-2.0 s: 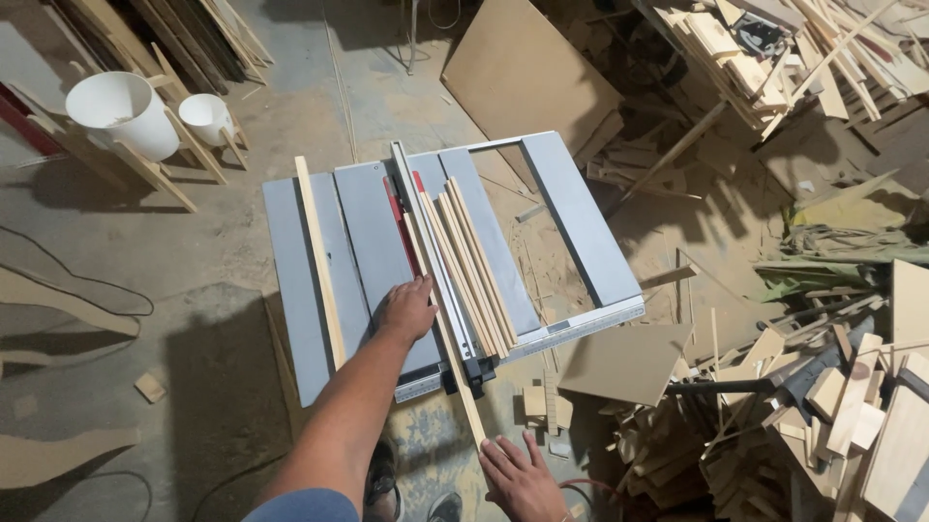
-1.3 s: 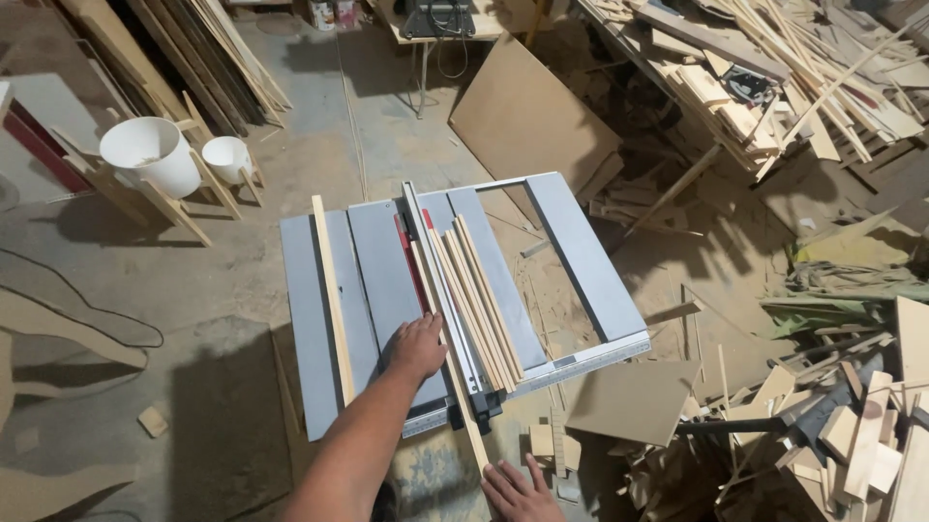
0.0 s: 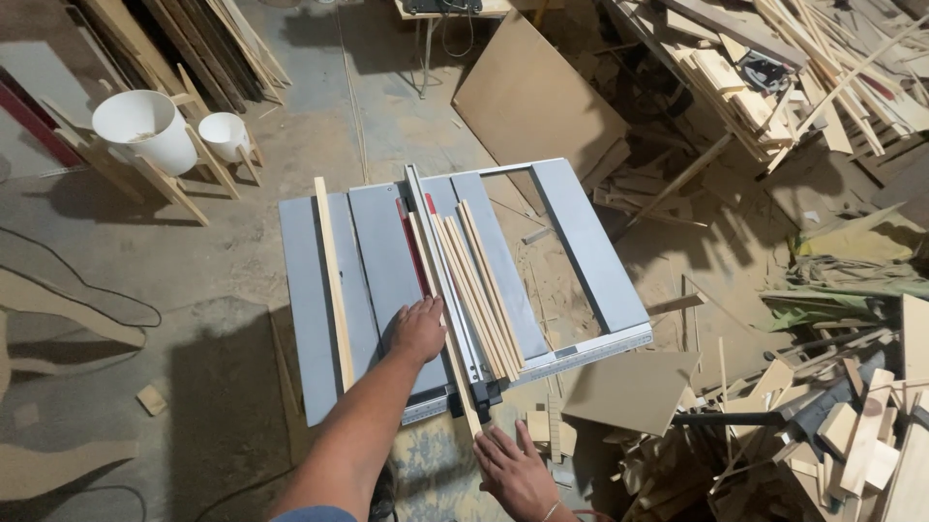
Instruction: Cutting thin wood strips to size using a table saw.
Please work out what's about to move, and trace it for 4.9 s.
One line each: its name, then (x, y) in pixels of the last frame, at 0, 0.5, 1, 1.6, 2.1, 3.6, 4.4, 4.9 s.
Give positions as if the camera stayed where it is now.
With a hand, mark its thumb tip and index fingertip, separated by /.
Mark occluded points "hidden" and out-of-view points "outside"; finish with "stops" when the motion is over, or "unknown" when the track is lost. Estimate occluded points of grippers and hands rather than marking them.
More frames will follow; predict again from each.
thin pale wood strip: (444, 322) (443, 317) (442, 314) (439, 306) (438, 301) (429, 284) (425, 272) (423, 266)
right hand: (479, 488)/(471, 445) (475, 480)/(468, 437) (474, 473)/(467, 431) (471, 464)/(465, 424) (467, 457)/(462, 416) (459, 435)/(453, 394) (457, 419)/(450, 381) (458, 409)/(447, 374)

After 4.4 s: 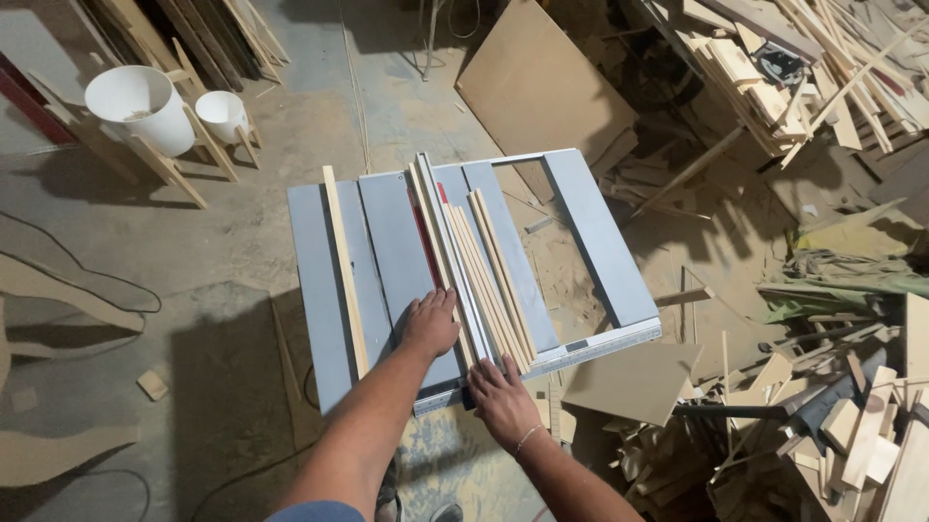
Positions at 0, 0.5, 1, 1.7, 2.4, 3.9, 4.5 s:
thin pale wood strip: (440, 264) (438, 258) (438, 254) (435, 246) (435, 237) (430, 215) (426, 208)
left hand: (459, 322)/(451, 289) (458, 320)/(451, 287) (458, 321)/(451, 288) (458, 321)/(452, 289) (458, 321)/(452, 288) (455, 312)/(452, 279) (452, 304)/(449, 272)
right hand: (472, 412)/(465, 374) (473, 402)/(462, 367) (472, 393)/(461, 360) (479, 411)/(458, 350) (465, 371)/(457, 343) (462, 344)/(453, 320) (459, 338)/(451, 313)

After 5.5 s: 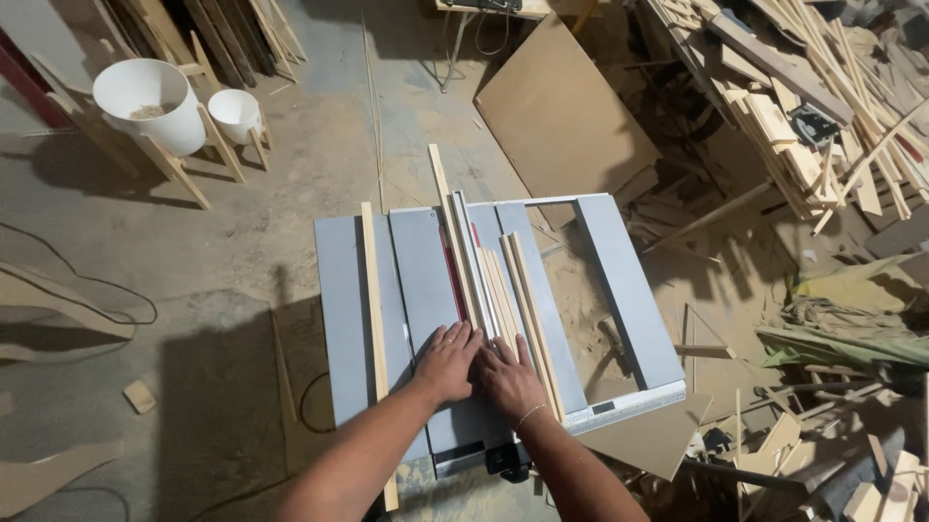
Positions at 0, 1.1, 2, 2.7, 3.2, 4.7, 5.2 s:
thin pale wood strip: (457, 242) (452, 227) (454, 224) (455, 213) (455, 210) stops
left hand: (472, 384)/(481, 332) (461, 355)/(476, 318) (464, 350)/(470, 310) (459, 338)/(469, 304) (474, 336)/(469, 308) (466, 307)/(466, 301) (471, 306)/(462, 298)
right hand: (480, 381)/(476, 364) (480, 359)/(474, 345) (482, 350)/(474, 335) (484, 320)/(477, 312) (509, 266)/(507, 263) (434, 189)/(443, 193) (431, 186)/(443, 190)

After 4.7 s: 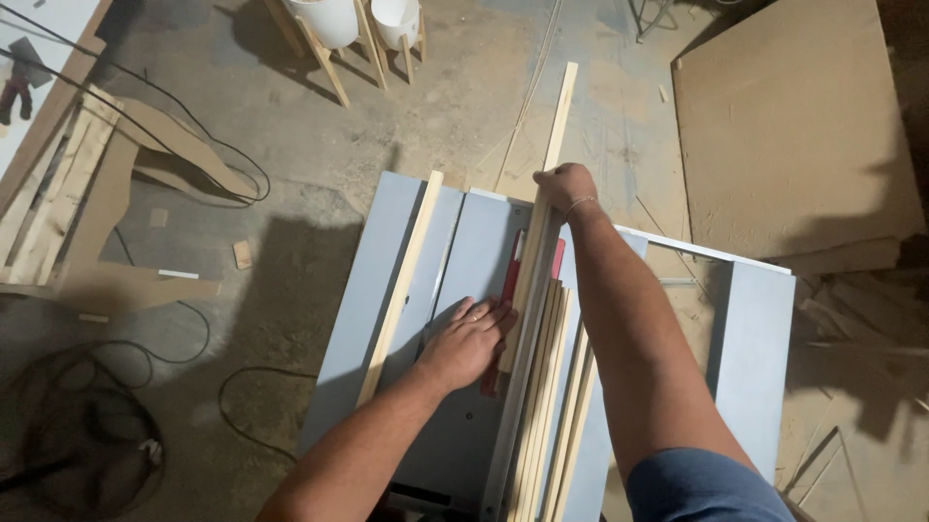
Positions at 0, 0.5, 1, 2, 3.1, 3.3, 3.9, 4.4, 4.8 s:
thin pale wood strip: (540, 215) (541, 208) (540, 203) (543, 191) (548, 173) (548, 170) (552, 154) (556, 135) (568, 98)
left hand: (498, 341)/(504, 332) (509, 340)/(506, 323) (509, 330)/(509, 315) (513, 318)/(516, 293) (515, 301)/(528, 267) (516, 298)/(528, 263) (522, 276)/(532, 244) (527, 258)/(534, 232) (514, 288)/(512, 260)
right hand: (533, 177)/(546, 183) (531, 171)/(548, 180) (527, 163)/(546, 174) (536, 177)/(548, 175) (527, 191)/(549, 178) (531, 188)/(551, 175) (538, 169)/(554, 156) (529, 177)/(554, 163) (566, 119)/(559, 124)

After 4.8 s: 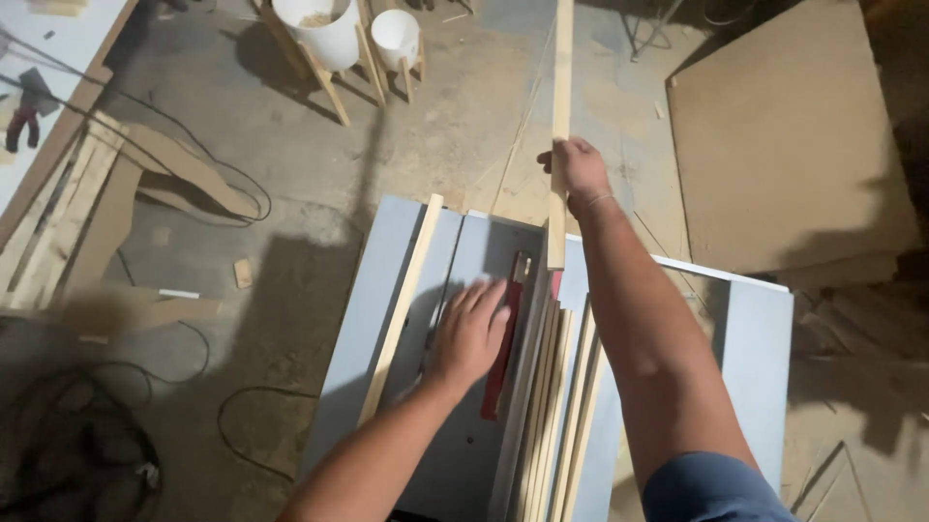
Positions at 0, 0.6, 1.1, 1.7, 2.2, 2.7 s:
thin pale wood strip: (560, 123) (579, 376) (498, 409) (528, 510) (528, 479) (522, 506)
left hand: (510, 311)/(508, 283) outside/(567, 509) outside outside outside (370, 456)/(354, 444)
right hand: (558, 144)/(552, 148) (595, 393)/(542, 373) outside outside outside outside

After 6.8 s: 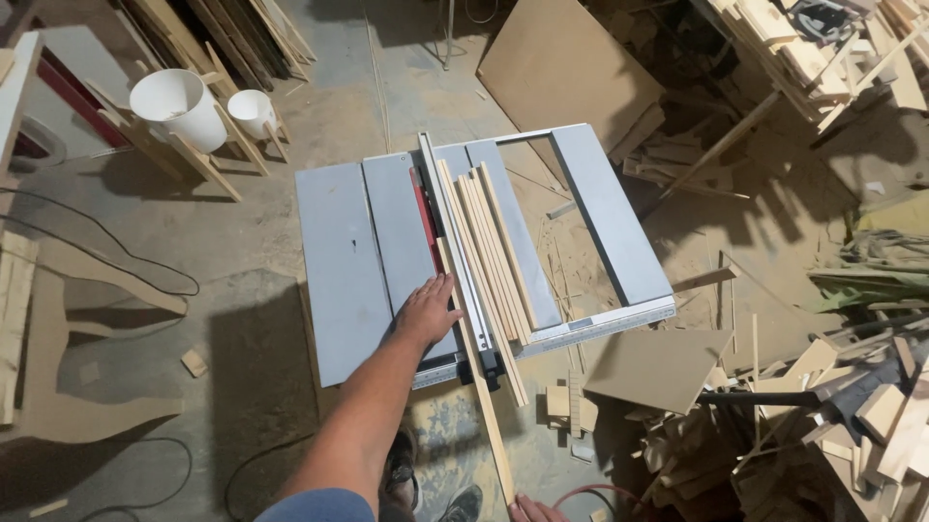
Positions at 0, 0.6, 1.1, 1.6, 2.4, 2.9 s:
thin pale wood strip: (475, 365) (476, 355) (474, 350) (472, 343) (468, 335) (469, 331)
right hand: outside/(510, 502) outside/(501, 489) (505, 489)/(507, 472) (502, 495)/(503, 479) (495, 491)/(499, 471) (498, 481)/(499, 466)

